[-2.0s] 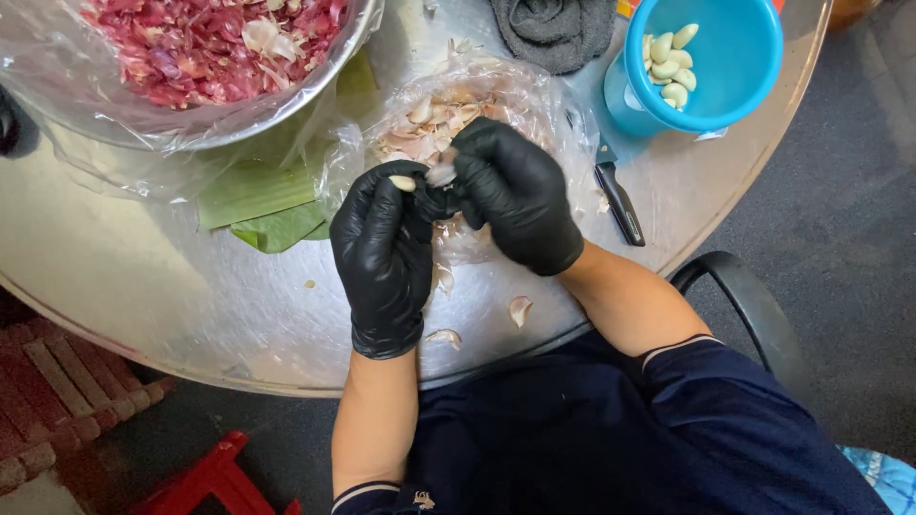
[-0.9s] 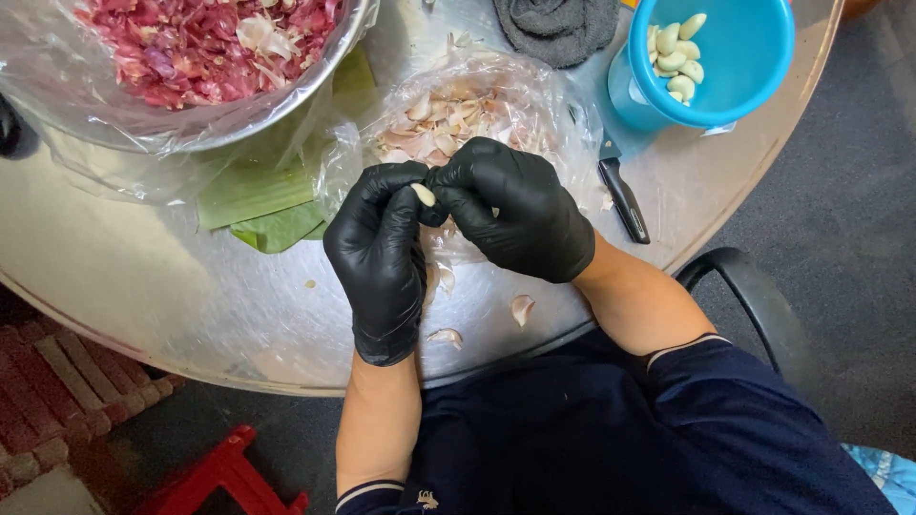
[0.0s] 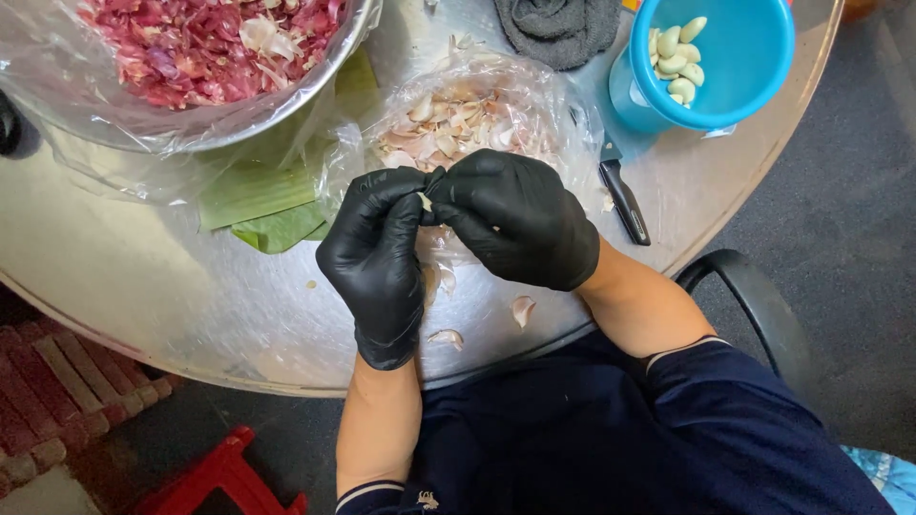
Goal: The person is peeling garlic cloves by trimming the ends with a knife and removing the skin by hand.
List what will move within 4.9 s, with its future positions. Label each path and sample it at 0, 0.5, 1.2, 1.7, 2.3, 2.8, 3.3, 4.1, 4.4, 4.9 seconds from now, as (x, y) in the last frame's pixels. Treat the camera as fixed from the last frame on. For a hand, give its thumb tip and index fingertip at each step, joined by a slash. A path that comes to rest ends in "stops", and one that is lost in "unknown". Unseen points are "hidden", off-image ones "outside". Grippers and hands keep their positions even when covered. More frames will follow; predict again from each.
black-handled kitchen knife: (611, 170) (611, 170) (611, 170) (611, 170) (614, 167) (615, 166) (634, 184) (464, 217) (468, 222) (468, 228)
small pale garlic clove: (425, 202) (423, 200) (428, 202) (425, 198) (424, 197) (436, 196) (445, 201) (449, 206) (447, 209) (444, 215)
left hand: (412, 190)/(413, 187) (409, 186)/(414, 186) (423, 188)/(417, 193) (416, 185)/(413, 188) (413, 189)/(414, 179) (437, 195)/(429, 190) (453, 193)/(442, 185) (442, 197)/(407, 202) (447, 200)/(411, 199) (445, 207)/(413, 202)
right hand: (439, 200)/(442, 197) (439, 189)/(445, 192) (443, 196)/(443, 199) (434, 188)/(441, 207) (523, 162)/(521, 142) (624, 192)/(628, 153) (618, 207)/(614, 181) (495, 233)/(451, 199) (496, 239)/(456, 204) (494, 246)/(455, 211)

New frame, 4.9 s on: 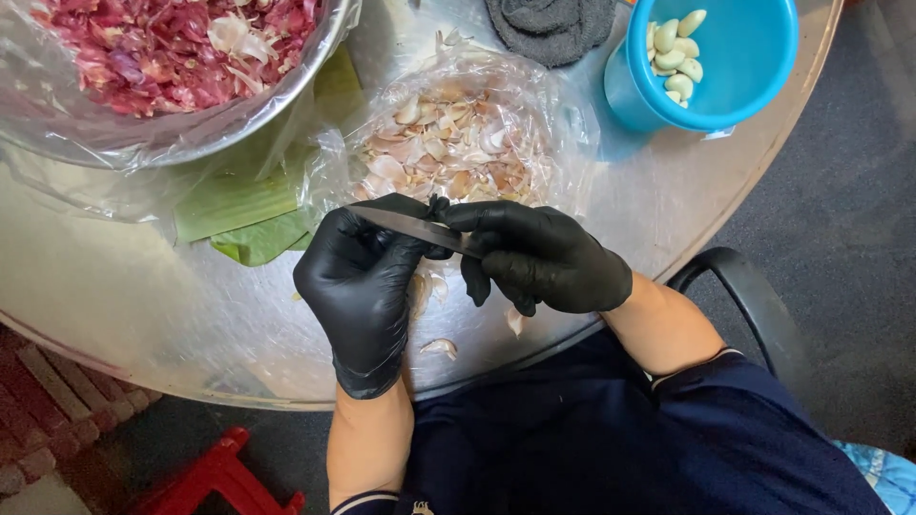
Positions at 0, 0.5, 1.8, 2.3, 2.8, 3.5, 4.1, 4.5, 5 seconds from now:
black-handled kitchen knife: (461, 243) (446, 214) (465, 236) (463, 241) (464, 231) (530, 156) (567, 131) (737, 55) (549, 101)
small pale garlic clove: (435, 228) (432, 235) hidden hidden hidden (420, 209) hidden hidden hidden
left hand: (435, 219)/(401, 215) (433, 222)/(407, 214) (438, 212)/(429, 226) (432, 214)/(421, 228) (438, 208)/(435, 211) (414, 202)/(423, 186) (464, 207)/(458, 203) (488, 215)/(509, 180) (468, 199)/(478, 184)
right hand: (488, 258)/(447, 223) (492, 243)/(451, 211) (487, 257)/(448, 211) (477, 270)/(448, 225) (477, 255)/(449, 215) (516, 194)/(496, 142) (528, 176)/(537, 140) (665, 48)/(686, 11) (536, 113)/(552, 56)

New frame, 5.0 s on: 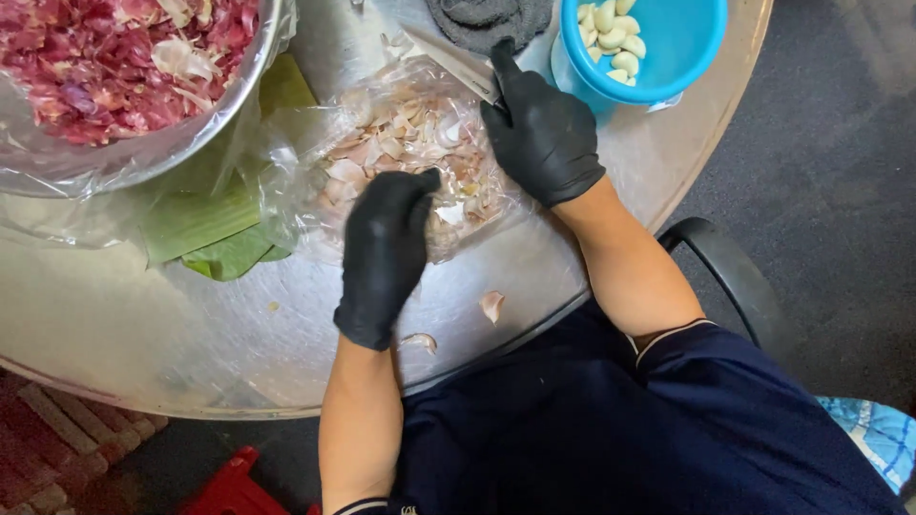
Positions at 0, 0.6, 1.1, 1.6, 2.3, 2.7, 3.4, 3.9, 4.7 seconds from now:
black-handled kitchen knife: (492, 92) (407, 130) stops
papery garlic stalk and husk: hidden hidden hidden hidden (376, 129) (396, 157) (329, 162) hidden hidden
scrap of garlic skin: hidden (399, 198) (415, 177) hidden hidden hidden hidden hidden hidden
clear plastic bag of garlic: (408, 154) (393, 198) stops
left hand: (426, 195)/(435, 179) (405, 190)/(385, 186) (372, 182)/(367, 176) (312, 190)/(321, 162) (340, 183)/(329, 141) (419, 219)/(345, 141) (300, 177)/(279, 170) (67, 154)/outside (278, 182)/(293, 169)
right hand: (489, 105)/(497, 47) (404, 208)/(410, 190) (427, 168)/(427, 163) (303, 83)/(356, 95) (403, 144)/(401, 138) (387, 147)/(385, 133) (327, 152)/(322, 131) unknown

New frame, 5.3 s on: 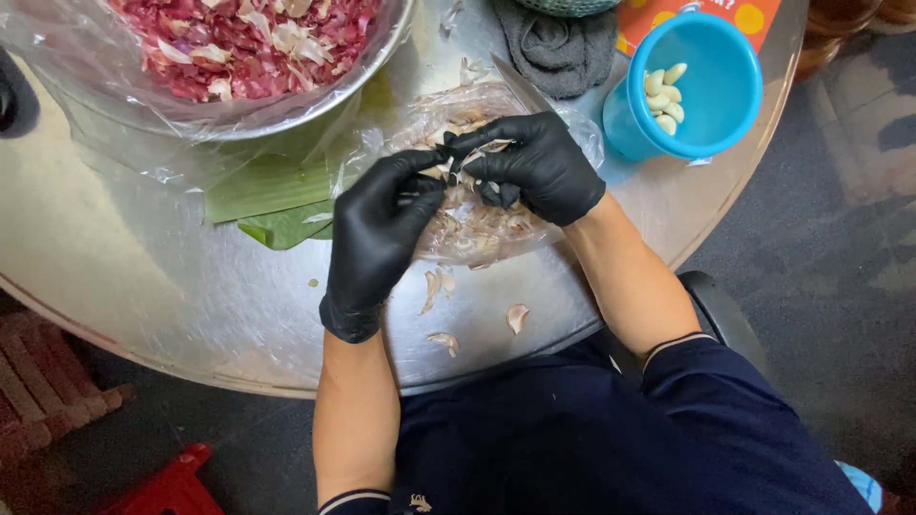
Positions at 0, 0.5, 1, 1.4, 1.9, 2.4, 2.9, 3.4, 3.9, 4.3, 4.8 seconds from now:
garlic clove with tan skin: (457, 166) (449, 171) (435, 176) (419, 170) (437, 174) (456, 177) (449, 175) (444, 179) (455, 185) (449, 181) (458, 183)
left hand: (444, 192)/(438, 155) (457, 179)/(430, 140) (427, 171)/(433, 154) (421, 178)/(429, 151) (436, 181)/(426, 162) (451, 177)/(441, 170) (452, 181)/(438, 173) (439, 179)/(431, 159) (462, 187)/(447, 172) (451, 172)/(447, 156) (462, 178)/(450, 171)
right hand: (458, 166)/(455, 146) (452, 141)/(445, 133) outside unknown

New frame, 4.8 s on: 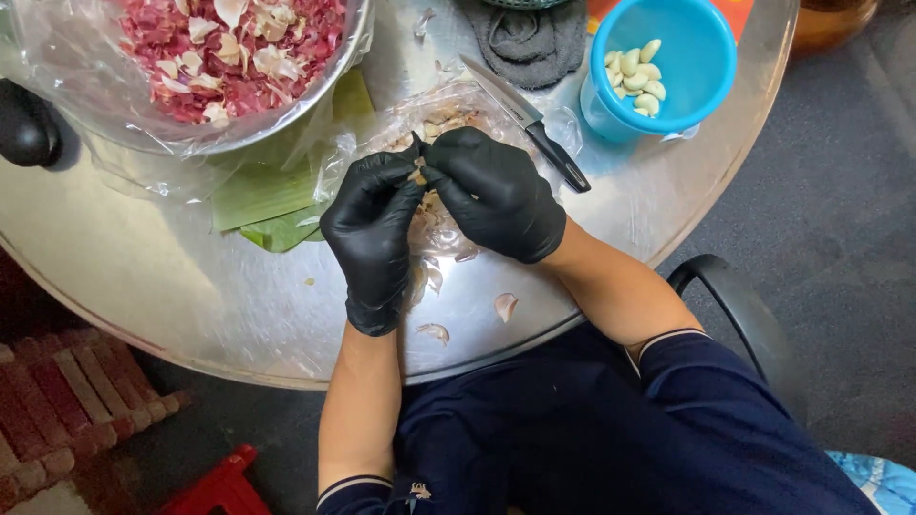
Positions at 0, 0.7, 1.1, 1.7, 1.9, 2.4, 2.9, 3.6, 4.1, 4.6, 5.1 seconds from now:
black-handled kitchen knife: (532, 126) (532, 126) (532, 126) (532, 126) (532, 126) (523, 107) (536, 115) (434, 184) (441, 185) (445, 169) (435, 186)
garlic clove with tan skin: (418, 173) (394, 165) (418, 176) (424, 187) (420, 185) (407, 183) (399, 175) (413, 172) (423, 174) (408, 166) (417, 177)
left hand: (424, 169)/(410, 162) (398, 161)/(394, 151) (421, 173)/(408, 170) (428, 181)/(409, 169) (423, 179)/(409, 164) (402, 180)/(406, 163) (397, 175)/(398, 155) (415, 177)/(404, 171) (424, 182)/(409, 176) (399, 173)/(382, 149) (412, 181)/(408, 159)
right hand: (428, 162)/(425, 167) (453, 118)/(449, 120) (425, 164)/(421, 161) (432, 172)/(431, 185) (430, 175)/(427, 183) (513, 145)/(520, 95) (536, 144)/(525, 102) (453, 198)/(430, 158) (451, 195)/(436, 160) (463, 188)/(442, 154) (456, 200)/(431, 170)

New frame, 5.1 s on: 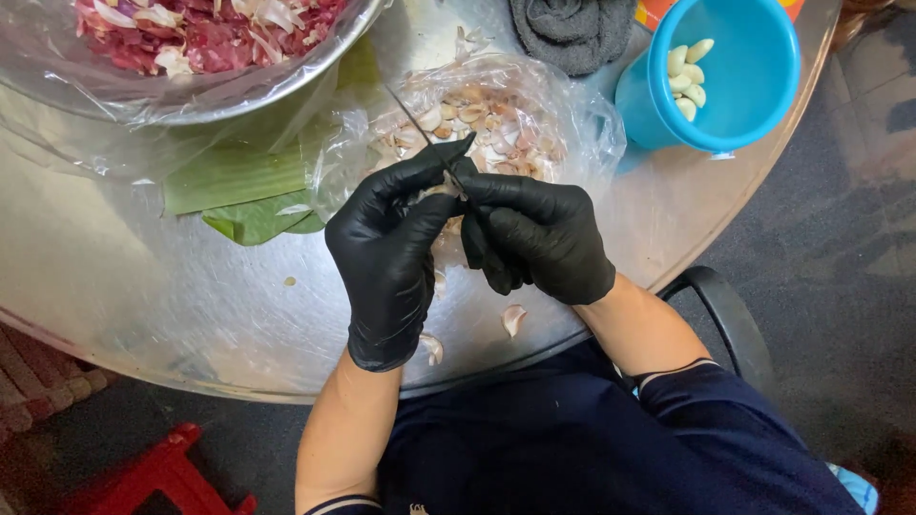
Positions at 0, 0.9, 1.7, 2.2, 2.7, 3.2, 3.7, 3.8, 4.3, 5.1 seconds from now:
black-handled kitchen knife: (461, 192) (512, 180) (470, 208) (470, 208) (468, 218) (471, 215) (482, 211) (477, 219) (480, 204) (476, 195)
garlic clove with tan skin: (449, 186) (472, 193) (448, 204) (443, 202) (442, 193) (444, 198) (453, 204) (448, 205) (455, 203) (463, 190)
left hand: (444, 191)/(439, 162) (487, 211)/(465, 157) (453, 203)/(449, 183) (458, 204)/(447, 189) (450, 193)/(447, 188) (443, 190)/(457, 201) (462, 204)/(453, 186) (459, 207)/(450, 190) (462, 205)/(446, 196) (461, 196)/(450, 178)
right hand: (495, 218)/(464, 176) (563, 174)/(527, 159) (506, 240)/(470, 181) (492, 239)/(469, 189) (488, 243)/(468, 198) (489, 240)/(474, 199) (515, 251)/(497, 191) (505, 254)/(485, 194) (520, 248)/(492, 187) (489, 235)/(480, 177)

